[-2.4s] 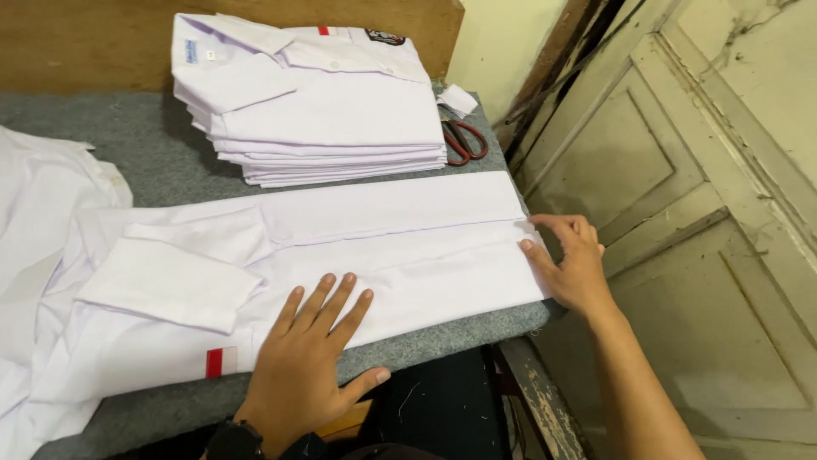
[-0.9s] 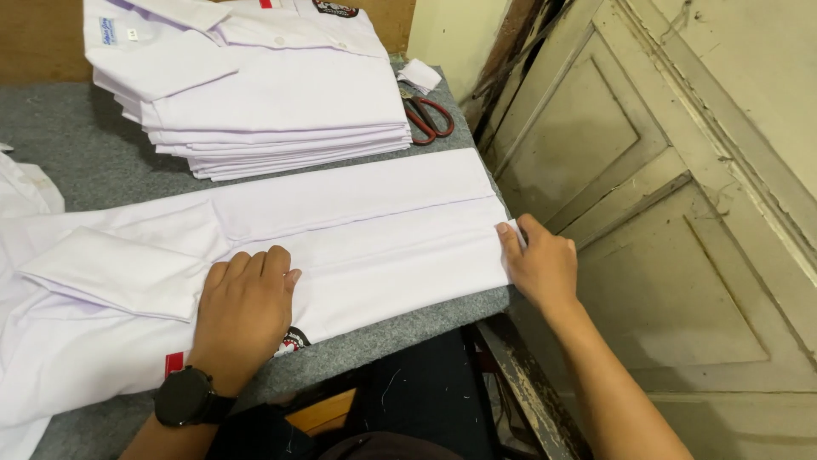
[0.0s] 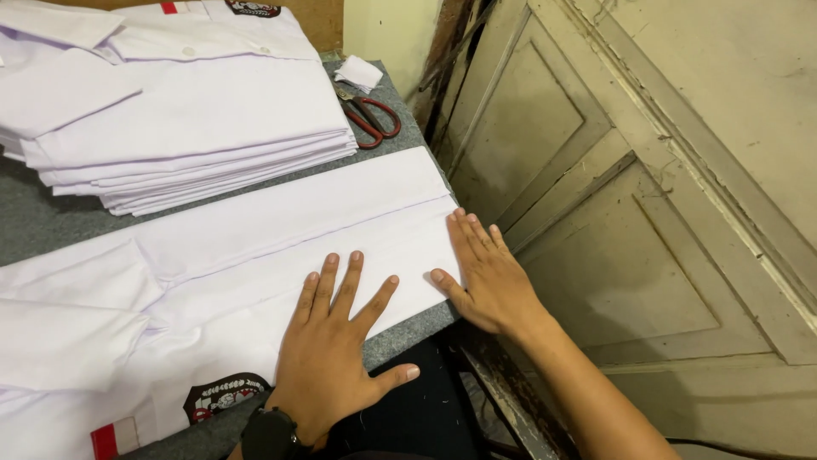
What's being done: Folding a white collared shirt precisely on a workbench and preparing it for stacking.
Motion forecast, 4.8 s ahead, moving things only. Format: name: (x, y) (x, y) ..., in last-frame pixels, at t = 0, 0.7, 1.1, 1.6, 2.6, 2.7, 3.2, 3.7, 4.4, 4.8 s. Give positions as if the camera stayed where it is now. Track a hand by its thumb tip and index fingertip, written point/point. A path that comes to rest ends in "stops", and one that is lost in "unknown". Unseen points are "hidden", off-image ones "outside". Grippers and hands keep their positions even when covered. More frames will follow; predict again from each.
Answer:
white collared shirt: (194, 304) (201, 297) (202, 295) (203, 297) (205, 302) (207, 299) (193, 303) (188, 308) (166, 324) (157, 328)
left hand: (421, 369)/(396, 275) (453, 332)/(433, 258) (451, 325)/(424, 252) (474, 344)/(438, 250) (495, 342)/(480, 248) (494, 353)/(491, 260) (486, 343)/(483, 270) (285, 430)/(228, 361) outside outside
right hand: (431, 273)/(450, 217) (469, 227)/(467, 212) (466, 221)/(474, 224) (425, 239)/(424, 234) (507, 242)/(504, 237) (482, 248)/(481, 240) (481, 241)/(486, 248) (328, 355)/(309, 293) (207, 429)/(178, 358) (205, 431)/(171, 362)

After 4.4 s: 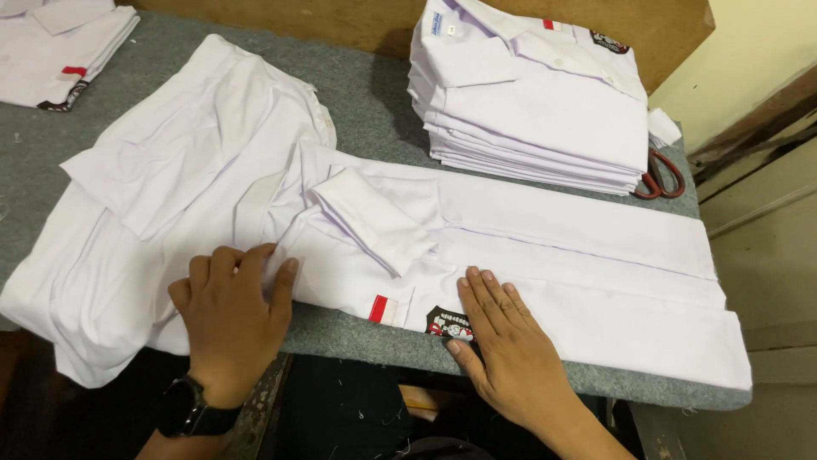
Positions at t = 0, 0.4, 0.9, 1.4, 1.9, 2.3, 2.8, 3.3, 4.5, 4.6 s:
left hand: (290, 268)/(272, 260) (279, 270)/(276, 289) (380, 277)/(397, 243) (422, 239)/(405, 245) (442, 263)/(423, 256) (443, 267)/(427, 259) (491, 334)/(511, 287) (491, 336)/(514, 291) (287, 281)/(269, 277) (291, 268)/(278, 280)
right hand: (449, 344)/(460, 281) (447, 345)/(455, 281) (449, 341)/(438, 290) (452, 340)/(442, 289) (647, 288)/(652, 281) (676, 307)/(691, 310) (726, 312)/(753, 365) (725, 322)/(745, 342) (455, 366)/(470, 288) (424, 366)/(428, 291)

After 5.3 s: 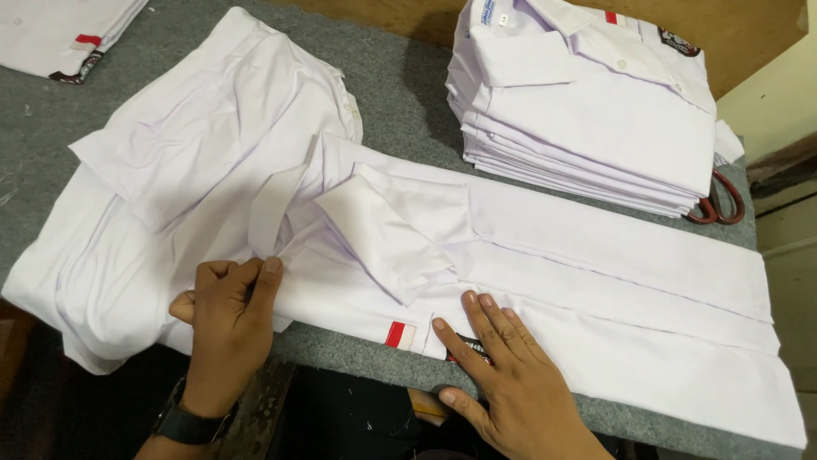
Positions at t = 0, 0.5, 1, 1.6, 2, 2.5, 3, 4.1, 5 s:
white collared shirt: (495, 271) (493, 273) (487, 267) (486, 264) (485, 265) (492, 264) (501, 256) (502, 256) (512, 255)
left hand: (277, 265)/(270, 314) (287, 278)/(262, 302) (391, 358)/(376, 283) (395, 355)/(376, 281) (362, 348)/(322, 290) (278, 291)/(274, 291) (353, 291)/(352, 282) (482, 344)/(482, 269) (514, 369)/(542, 291)
right hand: (440, 391)/(436, 321) (441, 392)/(433, 320) (413, 274)/(396, 253) (357, 258)/(329, 217) (361, 242)/(346, 189) (360, 240)/(347, 187) (448, 235)/(439, 175) (768, 352)/(780, 355) (754, 353)/(782, 330)

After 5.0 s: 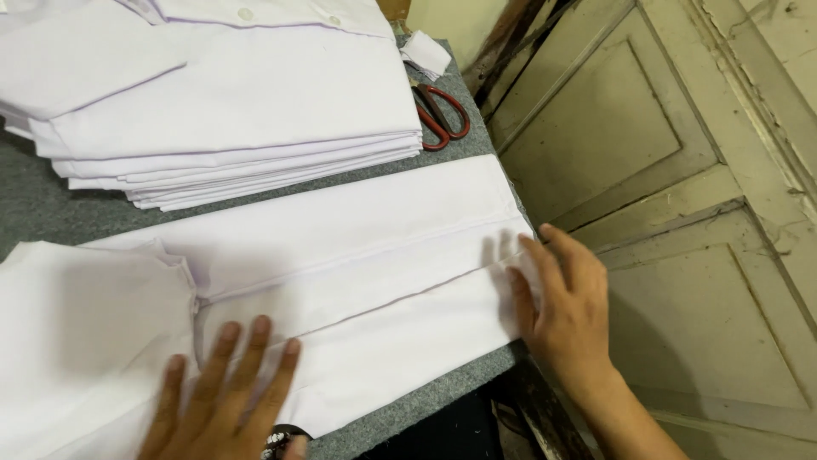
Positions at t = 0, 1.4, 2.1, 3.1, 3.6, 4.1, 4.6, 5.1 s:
white collared shirt: (236, 319) (203, 351) (174, 360) (206, 349) (202, 348) (230, 327) (234, 345) (252, 333)
left hand: (311, 437)/(292, 342) (154, 422)/(61, 347) (140, 424)/(51, 352) (189, 407)/(147, 324) (204, 405)/(145, 315) (217, 391)/(168, 310) outside outside
right hand: (508, 274)/(518, 243) (148, 399)/(145, 398) (312, 323)/(324, 339) (133, 297)/(120, 304) (214, 265)/(233, 281) (606, 276)/(629, 255) (277, 326)/(266, 267) (160, 315)/(175, 256)

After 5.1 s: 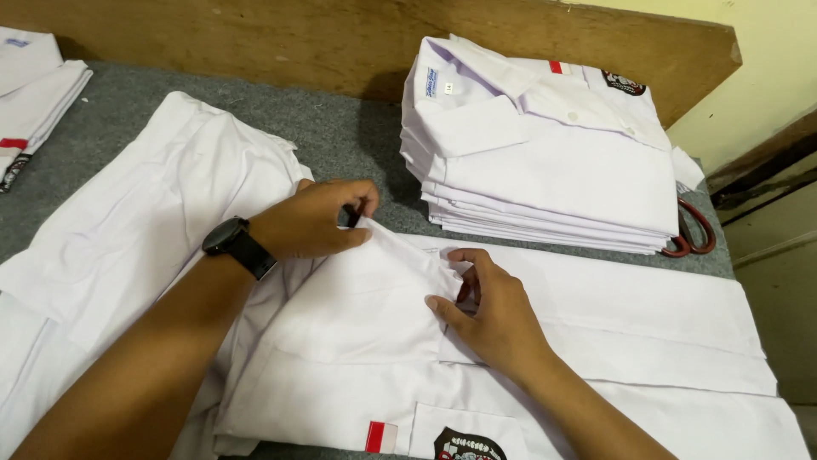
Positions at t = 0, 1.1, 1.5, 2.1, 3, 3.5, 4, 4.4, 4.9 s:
white collared shirt: (492, 345) (474, 345) (460, 339) (467, 340) (482, 352) (474, 351) (476, 344) (463, 347) (474, 348)
left hand: (365, 235)/(368, 217) (306, 317)/(326, 282) (304, 314)/(318, 280) (302, 303)/(315, 257) (304, 294)/(325, 244) (291, 315)/(304, 323) (338, 383)/(347, 308) (300, 387)/(330, 327) (298, 381)/(331, 326)
right hand: (435, 301)/(453, 263) (345, 315)/(342, 297) (308, 292)/(308, 286) outside (433, 339)/(441, 343) (453, 357)/(422, 346) (388, 403)/(392, 326) (338, 401)/(324, 388) (326, 394)/(320, 382)

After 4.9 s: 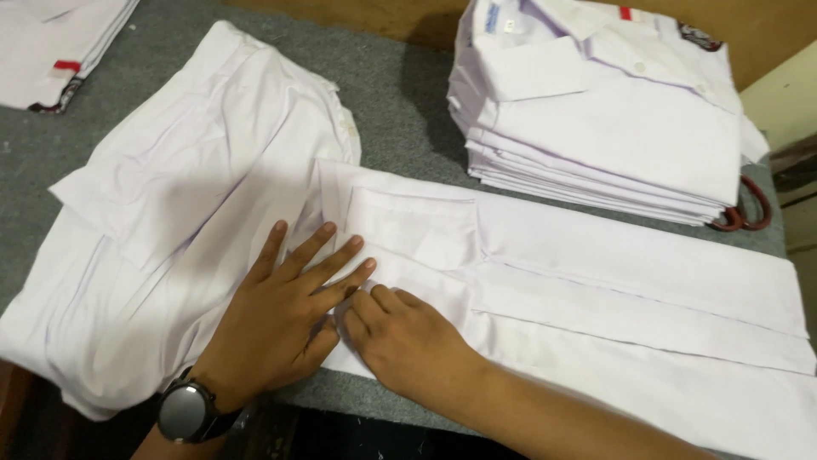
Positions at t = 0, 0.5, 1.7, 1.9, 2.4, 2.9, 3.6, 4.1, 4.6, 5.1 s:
white collared shirt: (511, 300) (513, 301) (505, 292) (503, 292) (532, 296) (511, 294) (523, 294) (552, 297) (551, 298) (520, 295)
left hand: (336, 316)/(371, 267) (400, 276)/(391, 233) (456, 288)/(466, 213) (446, 286)/(459, 219) (503, 303)/(517, 274) (512, 335)/(498, 304) (565, 409)/(610, 353) (572, 403)/(601, 345) (561, 323)/(586, 251) (558, 330)/(578, 255)
right hand: (362, 331)/(356, 320) (408, 403)/(397, 397) (677, 286)/(716, 240) (743, 324)/(758, 277) (784, 346)/(774, 327) (776, 375)/(791, 388) (810, 392)/outside (692, 412)/(735, 349) (807, 344)/(804, 313) outside/(797, 323)

